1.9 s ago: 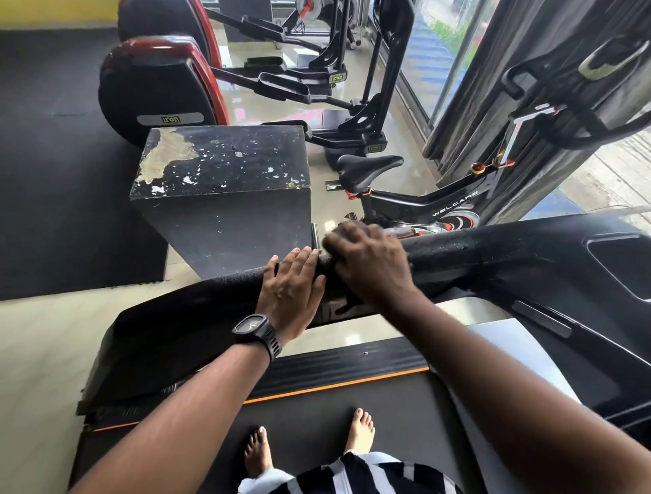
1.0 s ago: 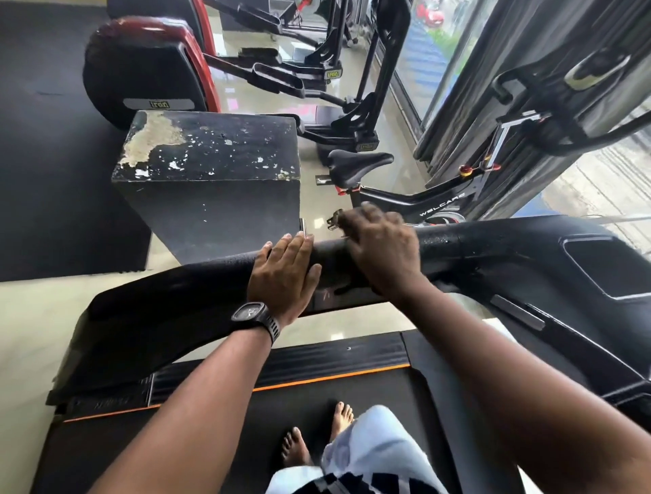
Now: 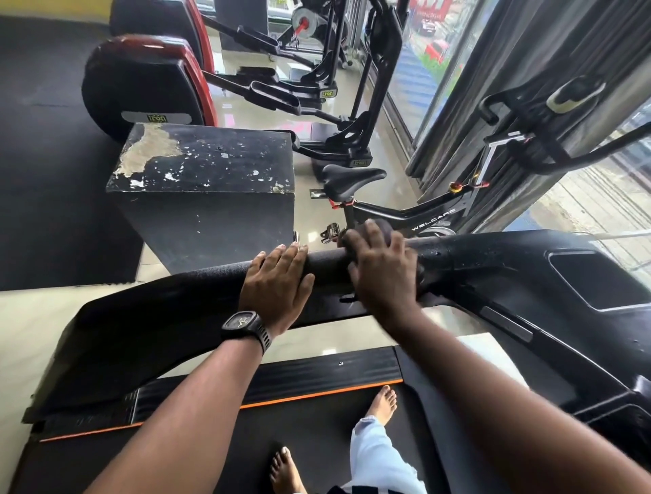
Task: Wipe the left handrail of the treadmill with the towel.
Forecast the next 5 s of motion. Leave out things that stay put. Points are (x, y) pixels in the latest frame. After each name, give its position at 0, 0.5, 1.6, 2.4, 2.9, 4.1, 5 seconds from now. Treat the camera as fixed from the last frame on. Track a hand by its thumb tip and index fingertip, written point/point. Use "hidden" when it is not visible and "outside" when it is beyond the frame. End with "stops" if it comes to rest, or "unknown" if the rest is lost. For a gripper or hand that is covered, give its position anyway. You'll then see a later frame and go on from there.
dark grey towel: (372, 238) (367, 247) (371, 244) (360, 246) (382, 240) (396, 238) (405, 242)
left hand: (307, 273)/(299, 249) (307, 274)/(299, 250) (306, 273)/(300, 251) (310, 270)/(302, 251) (352, 256)/(340, 242) (364, 259)/(352, 242) (367, 262)/(354, 241)
right hand: (352, 261)/(353, 231) (352, 279)/(346, 246) (359, 249)/(353, 228) (348, 256)/(342, 234) (378, 258)/(368, 236) (378, 264)/(370, 238) (391, 271)/(384, 239)

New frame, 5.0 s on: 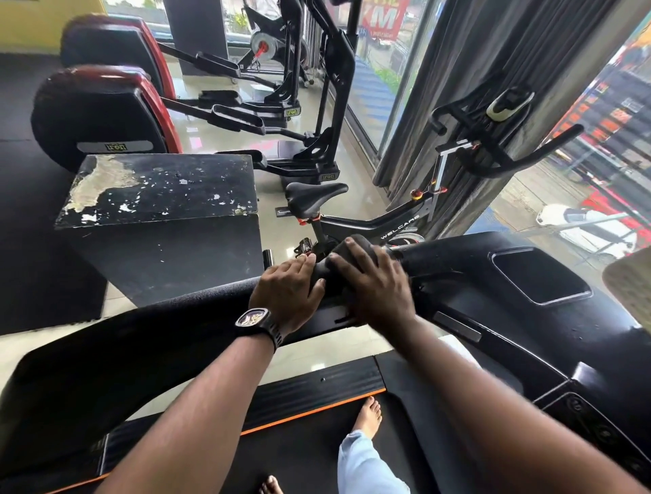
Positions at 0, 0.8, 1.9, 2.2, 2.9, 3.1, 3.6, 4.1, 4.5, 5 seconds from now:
dark grey towel: (355, 257) (356, 251) (399, 240) (368, 246) (389, 251) (415, 239) (426, 238) (403, 243) stops
left hand: (320, 280)/(309, 260) (325, 283)/(312, 261) (344, 274)/(333, 253) (344, 273)/(334, 253) (363, 268)/(351, 250) (366, 267)/(354, 250) (372, 268)/(363, 246) stops
right hand: (345, 287)/(335, 256) (342, 277)/(335, 252) (381, 252)/(382, 227) (361, 263)/(354, 241) (375, 285)/(366, 255) (396, 251)/(393, 228) (401, 247)/(407, 232) (386, 262)/(385, 243) (389, 271)/(387, 246) (386, 274)/(379, 247)

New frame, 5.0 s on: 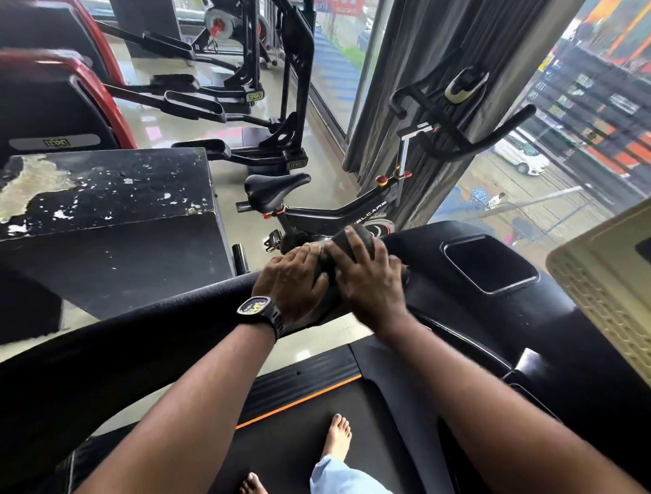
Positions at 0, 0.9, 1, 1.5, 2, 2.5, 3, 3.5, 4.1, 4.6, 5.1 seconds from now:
dark grey towel: (354, 247) (377, 234) (384, 233) (361, 240) (367, 236) (397, 231) (406, 245) (375, 237) (415, 229) (412, 244) (383, 237)
left hand: (323, 274)/(314, 250) (326, 272)/(317, 244) (329, 269)/(321, 243) (338, 265)/(329, 242) (344, 265)/(330, 240) (344, 267)/(330, 238) (340, 260)/(333, 240) (353, 256)/(347, 235) (359, 255)/(352, 236) stops
right hand: (337, 275)/(330, 246) (356, 243)/(359, 221) (362, 251)/(367, 226) (344, 263)/(340, 240) (351, 247)/(346, 223) (374, 250)/(384, 221) (378, 262)/(388, 231) (359, 254)/(356, 228) (393, 233)/(403, 212) (382, 260)/(395, 234) (366, 253)/(365, 227)

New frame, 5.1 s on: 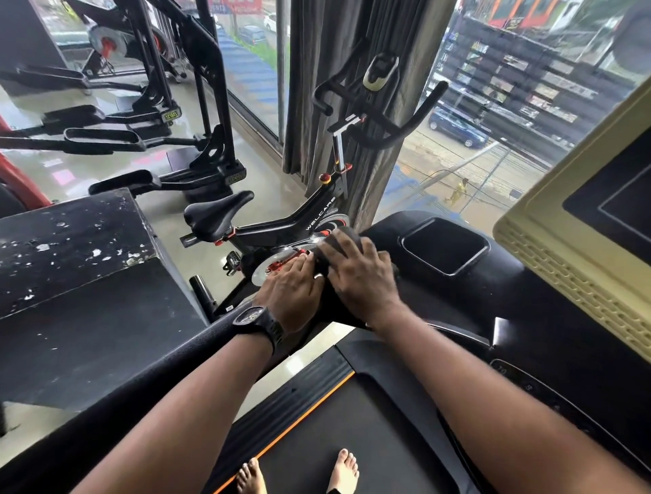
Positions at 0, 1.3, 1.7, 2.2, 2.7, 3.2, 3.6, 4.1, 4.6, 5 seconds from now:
dark grey towel: (342, 247) (397, 222) (390, 223) (370, 228) (394, 215) (392, 218) (396, 212) (402, 210) (399, 225) (393, 238)
left hand: (322, 272)/(311, 251) (347, 265)/(335, 238) (349, 265)/(337, 236) (349, 264)/(338, 234) (349, 265)/(346, 234) (358, 263)/(351, 229) (359, 263)/(356, 230) stops
right hand: (329, 268)/(321, 242) (375, 239)/(380, 214) (367, 242)/(371, 218) (354, 248)/(352, 223) (373, 220)/(375, 203) (370, 236)/(374, 215) (377, 225)/(379, 207) (385, 214)/(387, 200) (379, 238)/(388, 214) (370, 254)/(380, 224)

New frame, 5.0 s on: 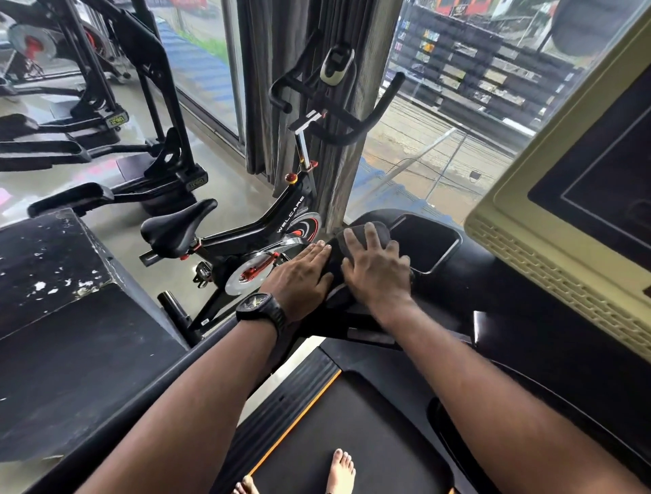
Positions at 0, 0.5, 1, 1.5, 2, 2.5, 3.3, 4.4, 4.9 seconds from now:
dark grey towel: (366, 241) (374, 218) (387, 211) (369, 228) (355, 251) (365, 245) (409, 252) (463, 254) (451, 254)
left hand: (332, 268)/(329, 235) (333, 268)/(329, 234) (332, 270)/(329, 237) (333, 267)/(327, 234) (330, 278)/(318, 240) (333, 281)/(328, 240) (346, 274)/(345, 238) (349, 275)/(352, 237) (349, 276)/(351, 238)
right hand: (345, 261)/(352, 228) (353, 235)/(357, 210) (374, 214)/(379, 204) (357, 243)/(358, 216) (339, 275)/(341, 249) (352, 271)/(352, 241) (400, 270)/(397, 235) (446, 257)/(462, 240) (426, 265)/(445, 244)

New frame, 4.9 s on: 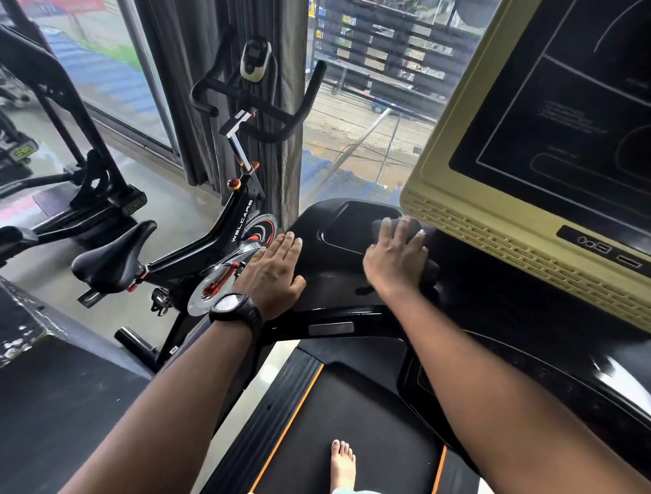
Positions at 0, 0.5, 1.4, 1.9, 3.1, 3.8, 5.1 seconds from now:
dark grey towel: (395, 232) (398, 230) (385, 245) (392, 222) (332, 245) (350, 244) (402, 223)
right hand: (374, 248)/(388, 224) (381, 238)/(393, 216) (364, 258)/(378, 232) (379, 229)/(386, 211) (318, 238)/(338, 216) (362, 254)/(353, 252) (360, 242)/(359, 242)

